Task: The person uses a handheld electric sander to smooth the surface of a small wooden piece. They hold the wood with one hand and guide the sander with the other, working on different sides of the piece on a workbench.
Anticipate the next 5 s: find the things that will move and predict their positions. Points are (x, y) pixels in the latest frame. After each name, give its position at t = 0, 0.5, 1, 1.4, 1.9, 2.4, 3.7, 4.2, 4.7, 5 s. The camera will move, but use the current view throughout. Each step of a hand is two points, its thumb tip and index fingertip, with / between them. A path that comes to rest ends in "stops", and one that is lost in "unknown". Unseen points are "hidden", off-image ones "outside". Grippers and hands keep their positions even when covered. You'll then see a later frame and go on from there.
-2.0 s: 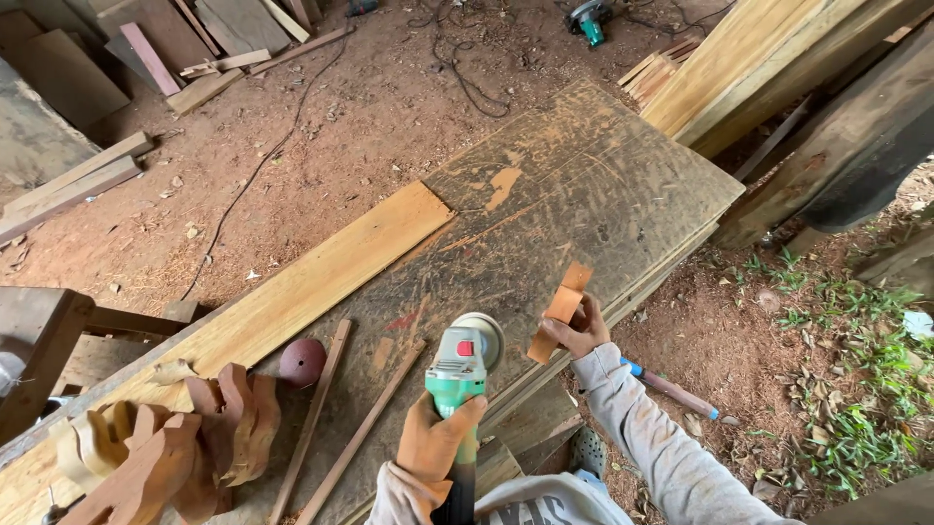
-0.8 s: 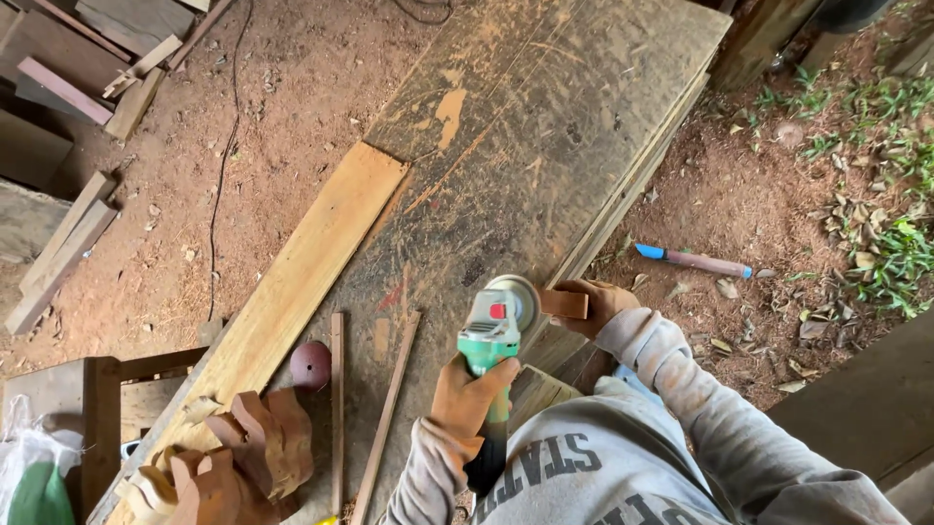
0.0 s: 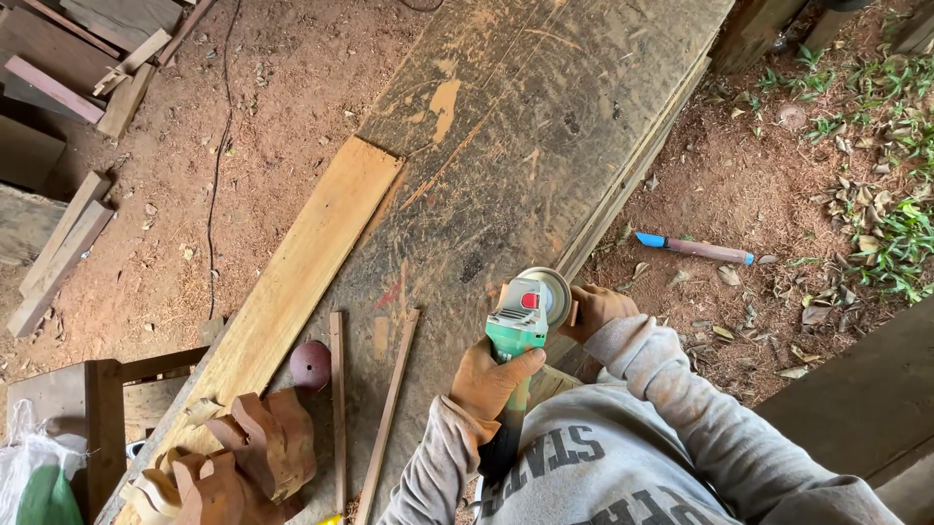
green and silver handheld sander: (520, 328) (509, 327) (503, 319) (513, 321) (503, 320) (506, 330) (508, 330) (500, 331) (482, 326) (497, 330)
small curved wooden piece: (572, 309) (561, 310) stops
left hand: (545, 353)/(527, 354) (545, 353)/(506, 351) (528, 345)/(515, 350) (538, 344)/(520, 348) (545, 342)/(508, 342) (526, 354)/(514, 361) (532, 354)/(517, 358) (540, 353)/(512, 352) (516, 344)/(497, 350) (531, 349)/(511, 353)

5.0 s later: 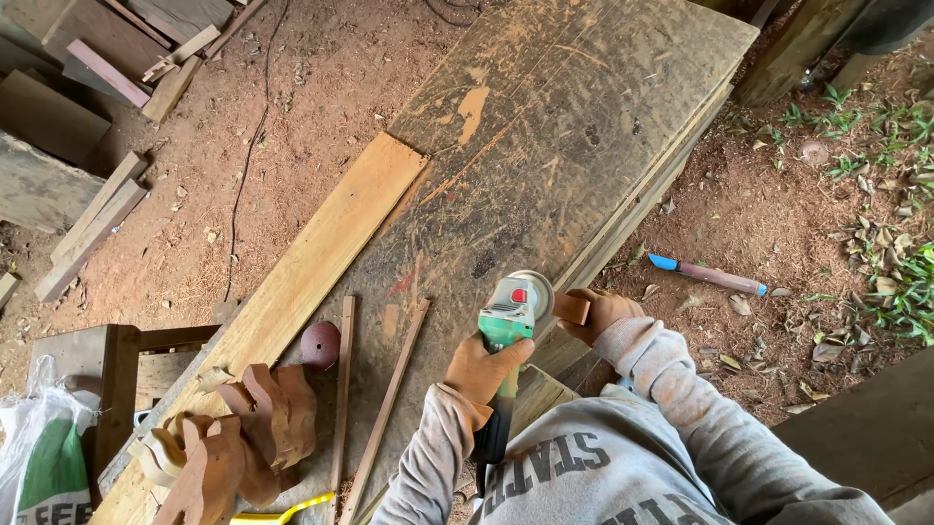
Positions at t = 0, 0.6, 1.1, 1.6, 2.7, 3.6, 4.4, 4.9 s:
green and silver handheld sander: (508, 321) (453, 363) (435, 387) (429, 392) (500, 311) (495, 308) (497, 300) (478, 296)
small curved wooden piece: (569, 308) (555, 277) (532, 273) (517, 280) (556, 277) (552, 275) (546, 270) (543, 280)
left hand: (540, 342)/(520, 346) (472, 378)/(470, 377) (454, 400)/(453, 401) (450, 403)/(449, 402) (527, 326)/(506, 331) (524, 319)/(500, 333) (527, 307)/(506, 325) (507, 297)/(491, 319)
right hand: (570, 327)/(573, 300) (578, 314)/(571, 274) (524, 300)/(540, 279) (557, 254)/(499, 243) (563, 311)/(575, 281) (562, 283)/(553, 280) (545, 312)/(556, 289) (542, 315)/(565, 286)

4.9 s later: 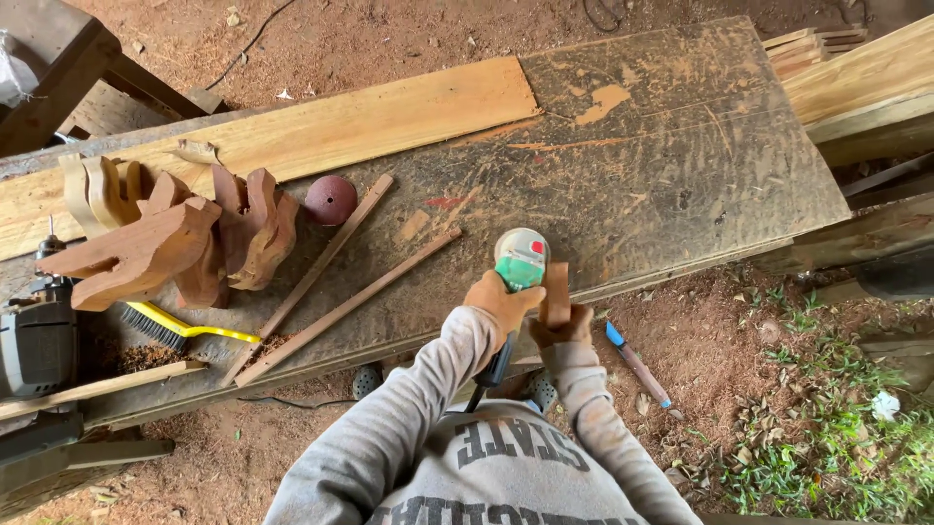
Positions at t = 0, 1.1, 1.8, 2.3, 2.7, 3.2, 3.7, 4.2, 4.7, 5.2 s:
green and silver handheld sander: (518, 270) (525, 296) (523, 301) (492, 308) (539, 315) (549, 318) (539, 311) (525, 301) (536, 320) (538, 317)
small curved wooden piece: (556, 293) (569, 289) (571, 285) (571, 300) (591, 316) (593, 315) (584, 316) (573, 315) (570, 328) (569, 330)
left hand: (547, 289)/(512, 296) (536, 330)/(504, 313) (530, 338)/(498, 317) (510, 342)/(474, 326) (551, 350)/(513, 331) (560, 354)/(522, 331) (555, 347)/(515, 328) (549, 337)/(519, 321) (547, 357)/(511, 331) (551, 355)/(514, 329)
right hand: (536, 320)/(569, 310) (572, 257)/(570, 261) (563, 259)/(561, 258) (610, 310)/(600, 280) (595, 344)/(611, 316) (589, 334)/(609, 315) (585, 334)/(603, 318) (566, 332)/(592, 320) (564, 335)/(585, 330) (561, 340)/(584, 333)

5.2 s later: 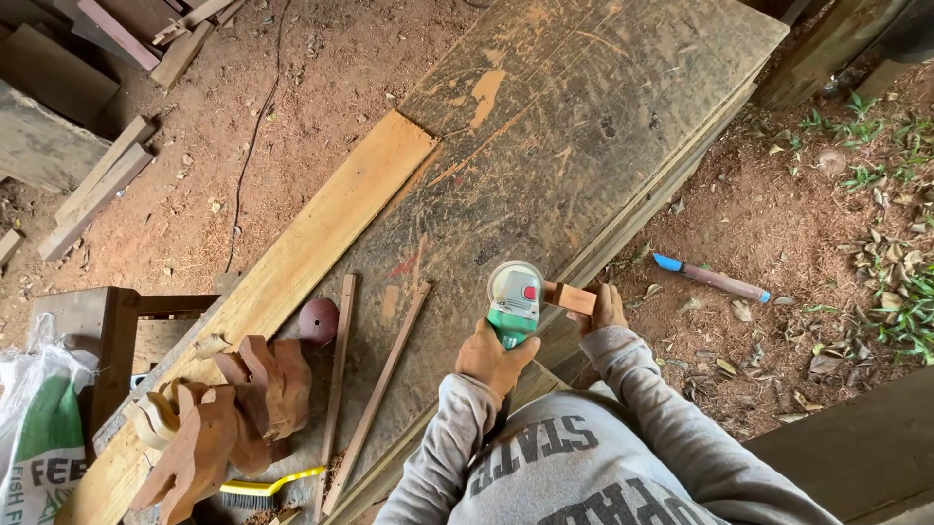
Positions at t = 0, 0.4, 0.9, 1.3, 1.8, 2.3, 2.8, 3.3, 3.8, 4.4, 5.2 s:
green and silver handheld sander: (512, 314) (494, 307) (497, 306) (505, 309) (529, 322) (518, 316) (520, 316) (488, 307) (490, 306) (491, 306) (529, 317)
left hand: (539, 341)/(501, 336) (530, 326)/(505, 330) (519, 320)/(504, 328) (538, 327)/(508, 330) (551, 353)/(509, 344) (540, 349)/(499, 339) (544, 346)/(504, 338) (524, 322)/(490, 324) (527, 320)/(502, 325) (526, 319)/(498, 323) (553, 346)/(511, 338)
right hand: (569, 311)/(586, 292) (567, 310)/(585, 291) (565, 309)/(583, 293) (567, 311)/(584, 294) (572, 320)/(589, 300) (578, 320)/(590, 301) (576, 319)/(587, 300) (579, 321)/(586, 300) (571, 319)/(584, 300) (569, 319)/(585, 299) (587, 323)/(593, 300)

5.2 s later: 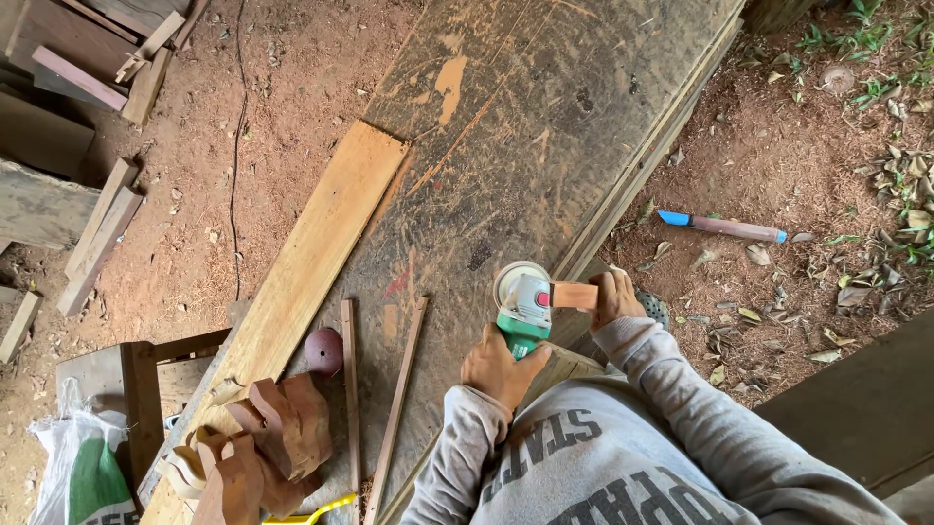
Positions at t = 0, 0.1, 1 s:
green and silver handheld sander: (522, 321) (512, 318) (454, 363)
left hand: (551, 348)/(509, 344) (545, 344)/(503, 342) (477, 381)/(472, 375)
right hand: (592, 306)/(594, 281) (588, 303)/(593, 281) (576, 319)/(577, 298)

